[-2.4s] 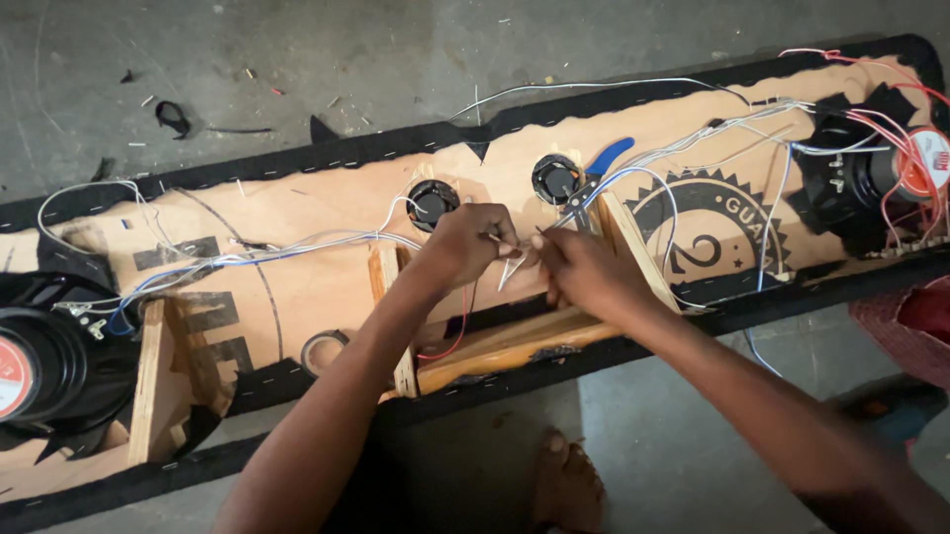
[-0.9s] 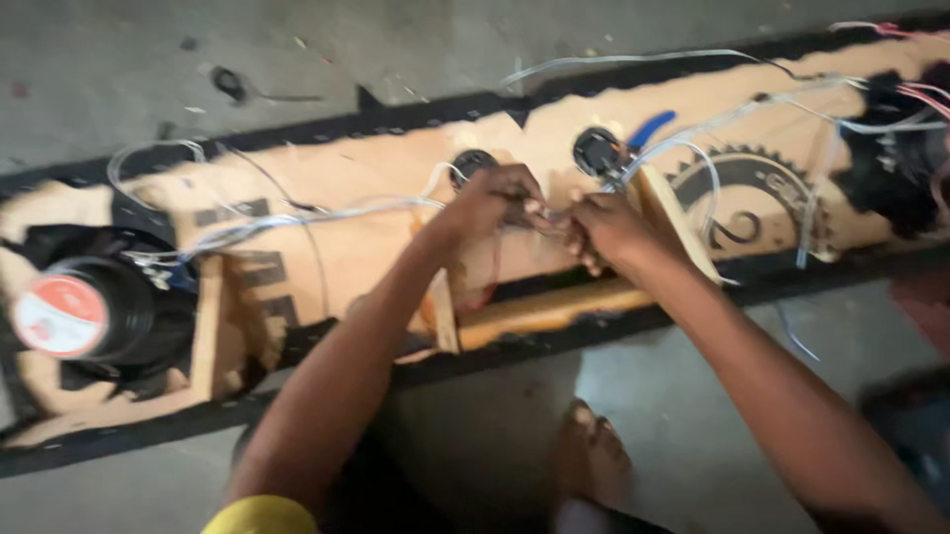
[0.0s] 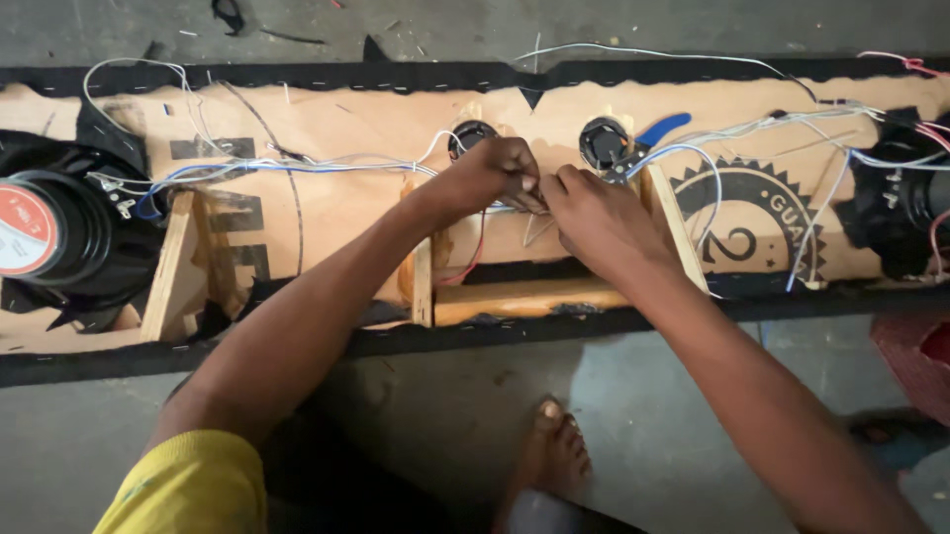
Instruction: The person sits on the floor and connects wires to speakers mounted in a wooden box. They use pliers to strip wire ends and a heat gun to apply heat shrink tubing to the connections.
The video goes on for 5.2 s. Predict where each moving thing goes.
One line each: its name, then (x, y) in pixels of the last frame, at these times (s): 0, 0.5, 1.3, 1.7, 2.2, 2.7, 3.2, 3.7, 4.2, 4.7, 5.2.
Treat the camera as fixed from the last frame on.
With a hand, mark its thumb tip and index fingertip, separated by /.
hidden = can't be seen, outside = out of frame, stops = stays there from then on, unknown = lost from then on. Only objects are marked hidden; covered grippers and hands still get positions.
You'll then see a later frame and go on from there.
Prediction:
thin red, black and white wire bunch: (527, 215) (546, 231) (529, 214) (534, 208) (540, 213) (538, 206) (515, 203) (507, 201) (502, 205) (523, 222) (531, 231)
left hand: (526, 191)/(528, 188) (545, 210)/(544, 202) (542, 193)/(537, 197) (538, 192)/(536, 193) (540, 192)/(535, 197) (532, 180)/(526, 181) (516, 175)/(512, 172) (500, 166)/(493, 168) (387, 159)/(368, 154) (375, 302)/(353, 276) (337, 256)/(318, 211)
right hand: (568, 217)/(554, 195) (566, 208)/(564, 219) (554, 212)/(555, 220) (553, 203)/(553, 210) (549, 209)/(545, 220) (555, 199)/(551, 193) (532, 229)/(532, 216) (541, 237)/(541, 227) (540, 235)/(539, 225) (554, 260)/(553, 207) (694, 243)/(700, 232)

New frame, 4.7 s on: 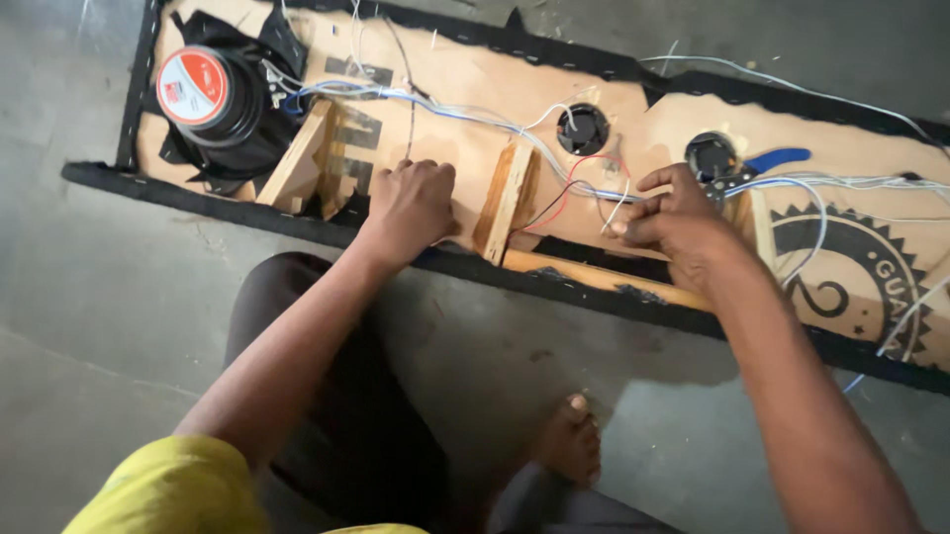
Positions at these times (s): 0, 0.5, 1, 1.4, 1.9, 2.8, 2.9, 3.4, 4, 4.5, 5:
wooden speaker panel with black trim: (631, 205) (631, 205) (631, 205) (624, 188) (617, 199) (650, 205) stops
blue-handled wire stripper pliers: (735, 178) (735, 178) (735, 178) (735, 178) (735, 178) (735, 178) (735, 178) (700, 166) (934, 304) outside outside
left hand: (454, 224)/(443, 196) (436, 172)/(433, 129) (461, 152)/(448, 151) (474, 222)/(455, 253) (432, 203)/(411, 241) (762, 201)/(734, 208) (774, 196)/(726, 191) (714, 192)/(680, 170) outside outside (914, 213)/(900, 204)
right hand: (626, 236)/(641, 188) (773, 241)/(783, 233) (804, 326)/(833, 312) (798, 356)/(811, 322) (804, 360)/(814, 325) (781, 422)/(811, 394) (762, 458)/(778, 435) (780, 469)/(788, 458) outside outside outside

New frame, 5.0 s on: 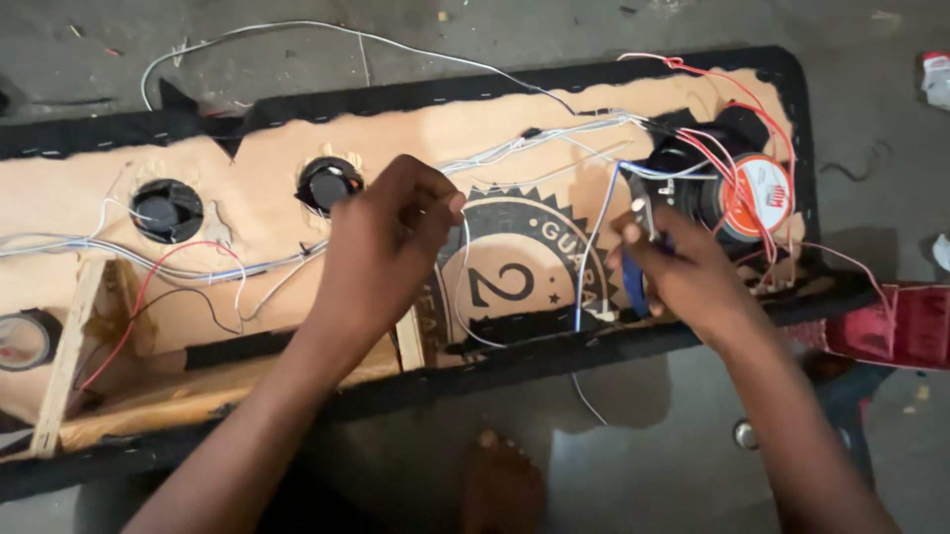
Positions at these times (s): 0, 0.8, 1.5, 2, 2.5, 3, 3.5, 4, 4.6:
blue-handled wire stripper pliers: (640, 245) (622, 262) (635, 267) (640, 259) (652, 265) (645, 268) (645, 264) (677, 279) (830, 223)
short thin white wire pair: (572, 162) (608, 150) (594, 164) (632, 205) (622, 219) (621, 211) (619, 198) (630, 178) (614, 195)
left hand: (456, 204)/(443, 199) (572, 179)/(571, 160) (557, 183)/(558, 193) (618, 261)/(611, 252) (605, 244)/(608, 239) (622, 244)/(620, 242) (600, 232)/(600, 229) (583, 206)/(587, 206) (576, 247)/(575, 242)
right hand: (625, 243)/(615, 231) (605, 264)/(617, 256) (609, 263)/(628, 256) (634, 271)/(641, 225) (645, 268)/(652, 222) (648, 274)/(651, 248) (636, 274)/(646, 244) (671, 277)/(675, 230) (833, 238)/(836, 211)

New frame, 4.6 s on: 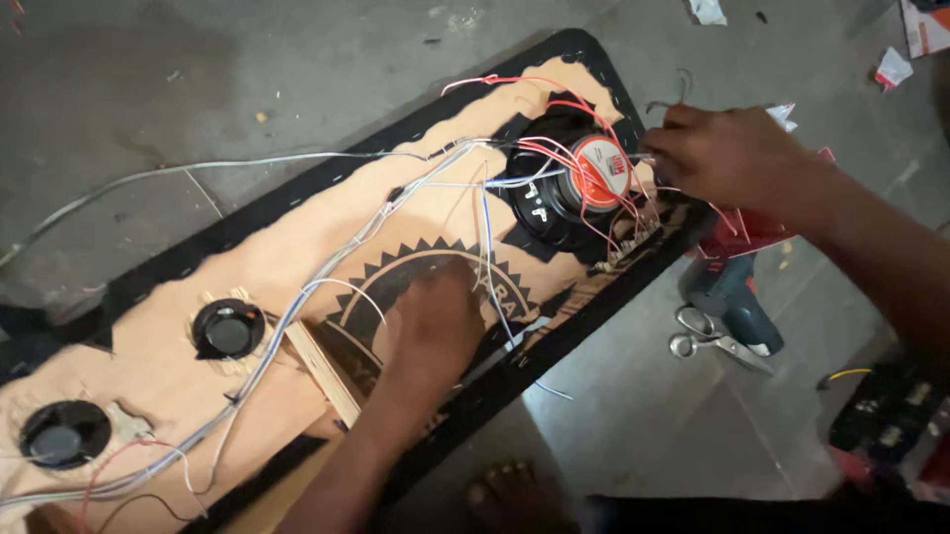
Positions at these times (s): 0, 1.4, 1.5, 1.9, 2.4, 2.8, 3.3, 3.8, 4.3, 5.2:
blue-handled wire stripper pliers: (653, 159) (629, 162) (621, 155) (616, 126) (560, 79) (653, 184) (686, 393) (679, 415) (679, 436) (652, 459)
long knotted red and white wire: (561, 86) (561, 86) (561, 86) (561, 86) (533, 77) (595, 154) (761, 393) (752, 393) (700, 405) (640, 373)
short thin white wire pair: (477, 230) (455, 236) (444, 233) (448, 230) (451, 217) (502, 305) stops
left hand: (470, 296)/(467, 291) (452, 281)/(449, 275) (444, 284)/(448, 274) (447, 281)/(445, 278) (468, 258)/(450, 252) (460, 240)/(404, 199) (677, 439)/(693, 420) (707, 422)/(702, 411) (696, 450)/(693, 436) (672, 463)/(640, 465)
right hand: (662, 171)/(652, 148) (627, 179)/(635, 168) (631, 174)/(635, 162) (634, 134)/(642, 96) (549, 104)/(570, 88) (605, 173)/(617, 167) (661, 395)/(665, 363) (693, 434)/(696, 413) (690, 451)/(697, 440) (665, 475)/(663, 441)

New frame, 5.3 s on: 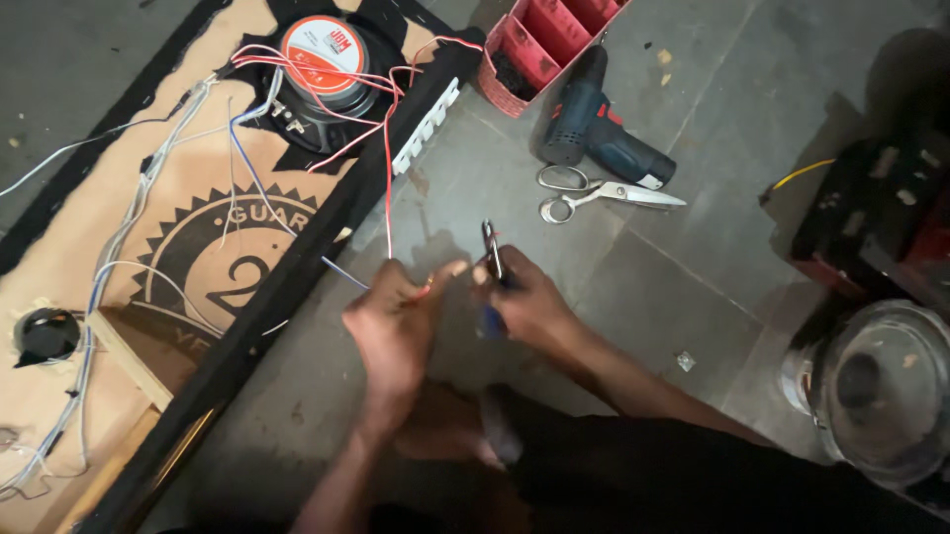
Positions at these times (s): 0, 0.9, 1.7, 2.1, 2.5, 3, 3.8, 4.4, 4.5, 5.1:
blue-handled wire stripper pliers: (493, 274) (525, 208) stops
dark teal cordless drill: (594, 126) (624, 110) (591, 108) (546, 250) (517, 311) (532, 351) (580, 312) (557, 312) (504, 332) (457, 321)
black drill battery pack: (653, 166) (665, 148) (589, 99) (535, 238) (499, 302) (491, 333) (550, 313) (592, 193) (596, 208) (390, 201)
long knotted red and white wire: (389, 215) (412, 182) (431, 166) (470, 146) stops
left hand: (449, 269)/(410, 301) (401, 277)/(407, 267) (454, 304)/(417, 245) (509, 320)/(475, 246) (495, 346)/(479, 304) (502, 359)/(505, 317) (510, 337)/(497, 331) (526, 354)/(522, 330) (530, 352)/(529, 325) (499, 360)/(497, 324)
right hand: (476, 285)/(483, 271) (653, 151)/(678, 122) (604, 118)/(628, 79) (583, 246)/(562, 203) (572, 308)/(530, 259) (558, 352)/(517, 301) (625, 267)/(576, 274) (622, 239)/(576, 228) (619, 228)/(577, 206) (459, 192)/(429, 129)

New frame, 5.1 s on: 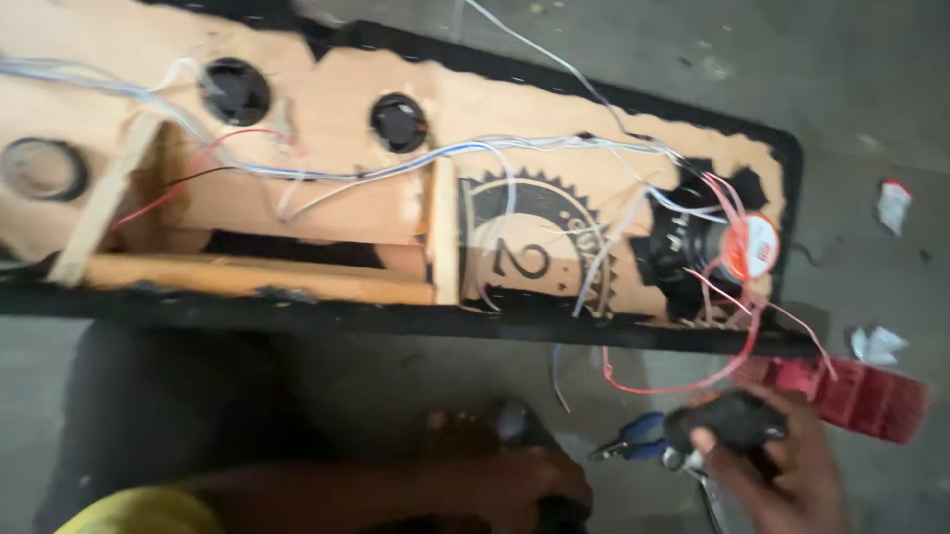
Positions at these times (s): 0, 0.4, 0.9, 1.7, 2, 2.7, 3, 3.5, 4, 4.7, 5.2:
dark teal cordless drill: (537, 452) (515, 381) (506, 396) (537, 416) (533, 439) (540, 459) stops
black drill battery pack: (724, 424) (590, 173) (561, 168) (609, 185) stops
long knotted red and white wire: (701, 384) (701, 384) (701, 384) (701, 384) (701, 384) (689, 376) (717, 396) (733, 387) (686, 291) (659, 276) (676, 289)
left hand: outside/(585, 518) (547, 451)/(559, 430) (517, 446)/(532, 437) (453, 479)/(530, 447) (476, 488)/(507, 451) (487, 465)/(519, 446) (538, 440)/(563, 409) (642, 487)/(662, 460) (613, 373)/(647, 362) (613, 321)/(635, 312) (603, 332)/(631, 320)
right hand: (708, 441)/(743, 387) (601, 199)/(648, 167) (579, 188)/(623, 165) (607, 403)/(628, 394) (608, 398)/(620, 396) (600, 375)/(609, 375) (585, 405)/(591, 387) (648, 487)/(649, 465) (630, 394)/(621, 411) (635, 367)/(617, 369) (646, 358)/(612, 372)

